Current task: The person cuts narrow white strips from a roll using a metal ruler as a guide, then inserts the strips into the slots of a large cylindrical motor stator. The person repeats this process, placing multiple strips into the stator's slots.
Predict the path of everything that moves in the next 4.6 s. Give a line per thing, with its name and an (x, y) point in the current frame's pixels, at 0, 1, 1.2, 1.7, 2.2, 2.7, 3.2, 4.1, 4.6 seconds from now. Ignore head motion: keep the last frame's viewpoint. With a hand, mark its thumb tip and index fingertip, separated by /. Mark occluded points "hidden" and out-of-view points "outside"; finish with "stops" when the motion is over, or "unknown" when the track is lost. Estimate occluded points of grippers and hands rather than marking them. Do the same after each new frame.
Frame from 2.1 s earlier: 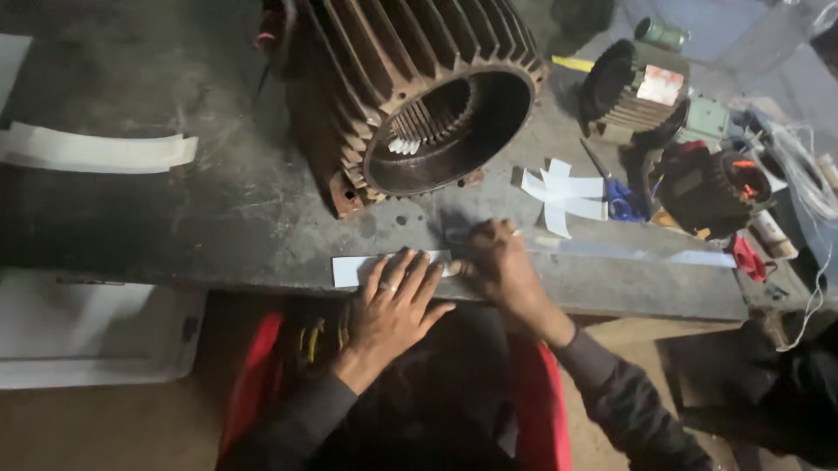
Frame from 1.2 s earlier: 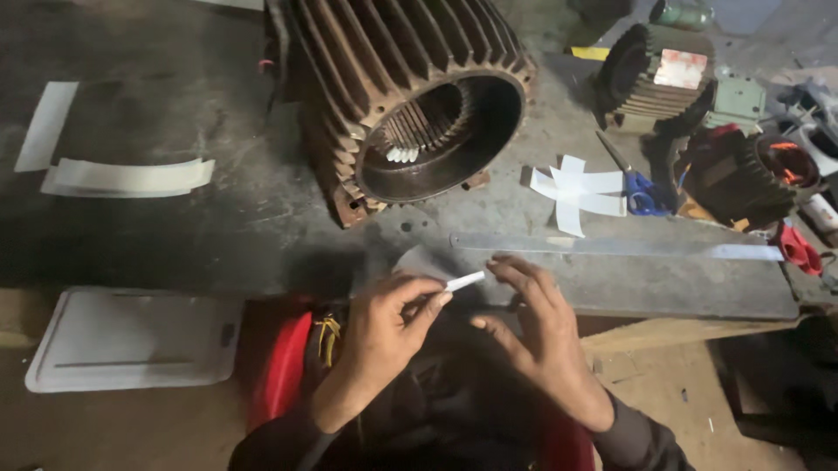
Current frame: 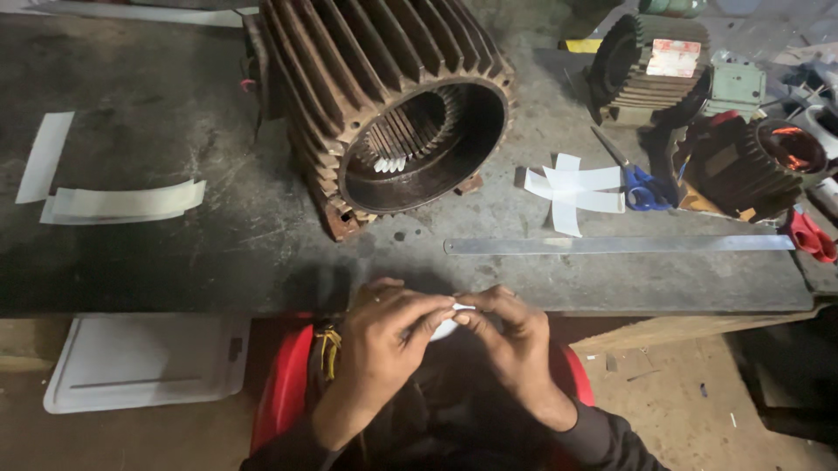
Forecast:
long steel ruler: (619, 245) (626, 254) (625, 254) (595, 259) (591, 252) (594, 246) (592, 254) (621, 244) (623, 244)
white insulation strip: (445, 321) (376, 292) (376, 288) (374, 286) (376, 285) (380, 285) (380, 285) (383, 296) (277, 274)
left hand: (447, 311)/(446, 298) (427, 267)/(432, 249) (465, 313)/(437, 273) (469, 331)/(437, 279) (467, 333)/(438, 284) (458, 331)/(427, 278) (456, 336)/(425, 280) (448, 326)/(441, 302) (333, 259)/(332, 252)
right hand: (458, 319)/(460, 302) (463, 265)/(472, 221) (466, 263)/(467, 246) (448, 276)/(446, 257) (448, 264)/(445, 250) (446, 266)/(447, 252) (451, 285)/(448, 271) (471, 261)/(472, 247) (564, 243)/(571, 217)

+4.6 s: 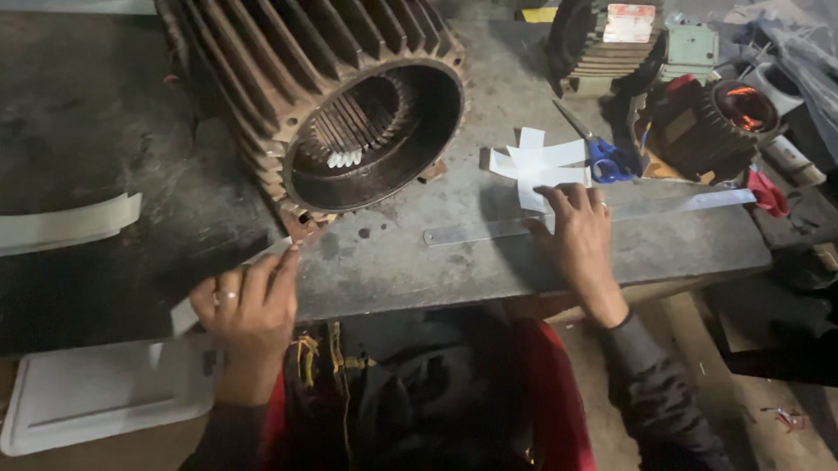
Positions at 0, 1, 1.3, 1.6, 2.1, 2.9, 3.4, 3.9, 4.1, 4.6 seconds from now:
white insulation strip: (233, 283) (254, 231) stops
white insulation strip: (532, 173) (386, 284) (365, 285) (362, 287) (370, 269) (378, 288) stops
left hand: (293, 260)/(291, 253) (412, 294)/(407, 277) (417, 305)/(410, 296) (419, 275)/(409, 265) (437, 283)/(428, 265) (474, 332)/(435, 275) (473, 329)/(438, 279) (456, 326)/(425, 269) (455, 328)/(420, 270) (462, 327)/(436, 270)
right hand: (532, 219)/(537, 192) (434, 291)/(434, 276) (432, 306)/(434, 297) (450, 244)/(452, 214) (448, 247)/(443, 225) (447, 271)/(451, 257) (440, 250)/(444, 237) (440, 261)/(439, 249) (441, 255)/(438, 244) (454, 249)/(452, 236)

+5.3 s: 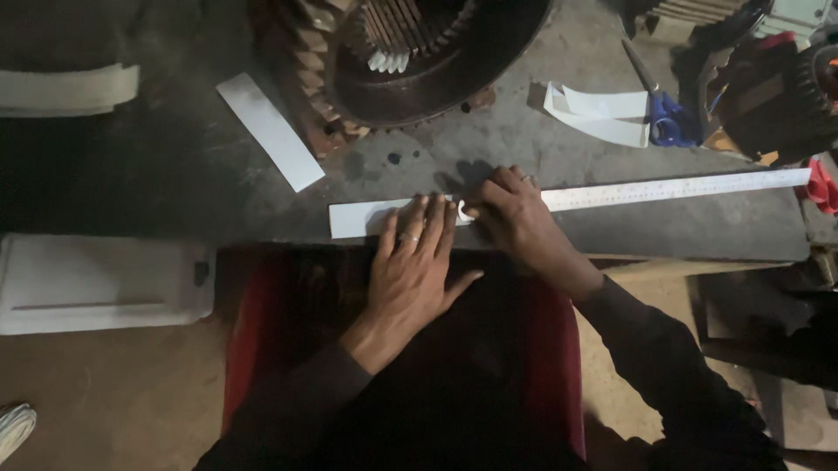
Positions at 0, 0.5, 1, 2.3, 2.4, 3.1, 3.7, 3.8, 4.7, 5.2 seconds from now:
long steel ruler: (636, 192) (638, 181) (658, 174) (696, 168) (696, 168) (696, 168) (682, 161) (676, 165) (622, 192) (634, 183)
white insulation strip: (397, 217) (398, 217) (399, 213) (460, 267) (458, 268) (364, 231) (363, 219) (365, 216) (373, 215) (375, 215)
left hand: (480, 273)/(448, 205) (480, 272)/(448, 203) (468, 261)/(448, 207) (465, 267)/(470, 245) (465, 273)/(465, 254) (432, 212)/(419, 204) (430, 194)/(416, 183) (430, 194)/(417, 178) (470, 273)/(441, 218) (470, 264)/(440, 213)
right hand: (473, 214)/(476, 201) (475, 209)/(479, 196) (481, 215)/(492, 178) (481, 259)/(488, 254) (478, 267)/(483, 261) (544, 252)/(545, 239) (516, 173)/(514, 130) (508, 163)/(512, 126) (449, 210)/(453, 199) (453, 175)/(456, 163)

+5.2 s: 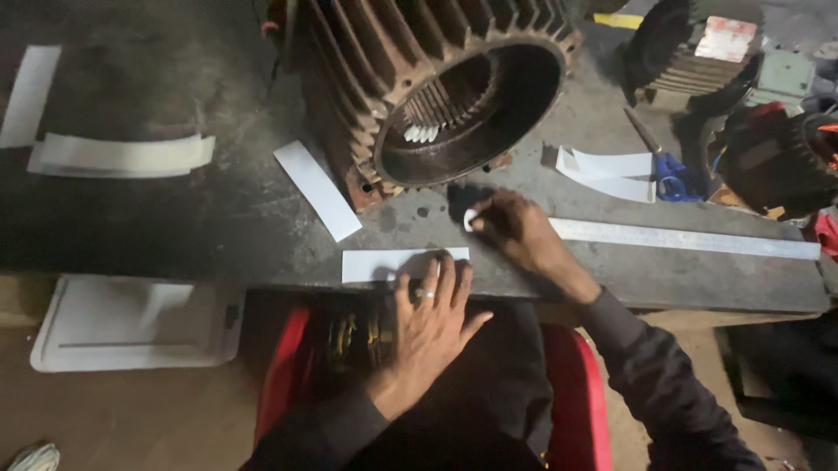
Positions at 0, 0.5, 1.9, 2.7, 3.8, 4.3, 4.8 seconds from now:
long steel ruler: (644, 237) (638, 239) (635, 253) (654, 238) (661, 238) stops
white insulation strip: (405, 264) (404, 263) (402, 259) (411, 263) (313, 200) stops
white insulation strip: (613, 165) (613, 165) (613, 165) (613, 165) (567, 237) (459, 320) (484, 362)
left hand: (493, 312)/(464, 263) (479, 316)/(453, 260) (480, 314)/(453, 257) (461, 309)/(461, 294) (394, 232)/(387, 215) (428, 289)/(436, 284) (479, 309)/(479, 296)
right hand: (475, 228)/(478, 217) (472, 246)/(473, 233) (483, 278)/(479, 269) (549, 224)/(554, 208) (626, 199)/(612, 192) (499, 395)/(491, 385) (496, 300)/(496, 285)

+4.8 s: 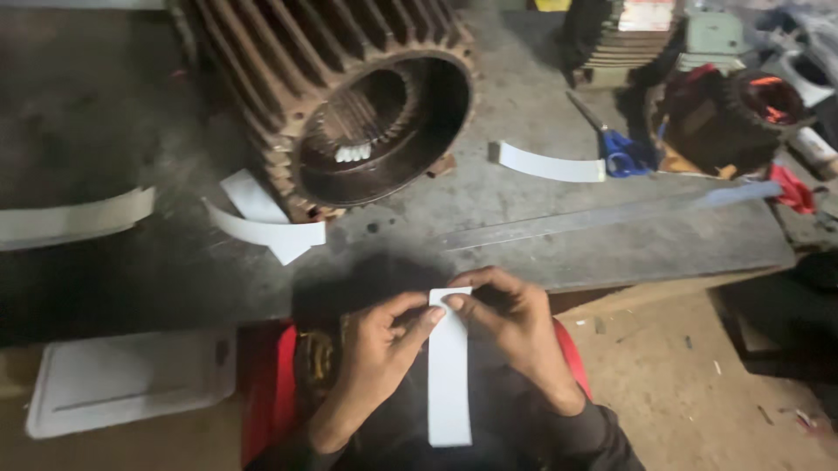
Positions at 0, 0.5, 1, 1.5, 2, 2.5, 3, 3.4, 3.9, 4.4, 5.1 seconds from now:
white insulation strip: (449, 366) (446, 377) (419, 371) (417, 370) (446, 380) (435, 376) (444, 373) (448, 378) (438, 382) stops
left hand: (439, 314)/(439, 301) (433, 304)/(433, 285) (427, 305)/(425, 289) (429, 308)/(428, 295) (433, 316)/(432, 297) (428, 310)/(426, 297) (434, 316)/(435, 299) (433, 317)/(432, 297) (432, 318)/(430, 302) stops
right hand: (456, 303)/(455, 287) (460, 310)/(452, 294) (455, 309)/(449, 296) (450, 317)/(447, 300) (452, 310)/(446, 299) (448, 314)/(449, 298) (452, 315)/(452, 306) (453, 314)/(452, 301) (451, 318)/(450, 302) (449, 315)/(450, 301) (449, 313)/(450, 309)

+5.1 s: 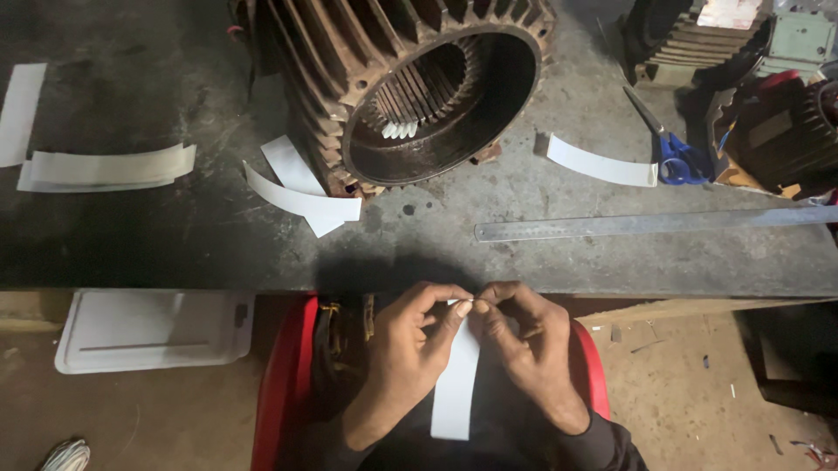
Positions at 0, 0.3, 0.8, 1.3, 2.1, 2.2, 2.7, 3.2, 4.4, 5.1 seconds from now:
white insulation strip: (457, 370) (456, 365) (453, 361) (449, 356) (424, 302) (423, 288) (495, 358) (462, 361) (484, 368) (472, 372)
left hand: (466, 309)/(465, 296) (466, 306)/(464, 296) (463, 306)/(465, 295) (459, 304)/(466, 294) (377, 268)/(386, 258) (358, 269)/(366, 258) (425, 283)/(431, 259) (462, 303)/(463, 286) stops
right hand: (481, 306)/(482, 301) (483, 319)/(485, 299) (487, 310)/(491, 302) (487, 308)/(491, 298) (458, 361)/(453, 341) (476, 333)/(464, 319) (533, 276)/(530, 263) (481, 308)/(482, 298) stops

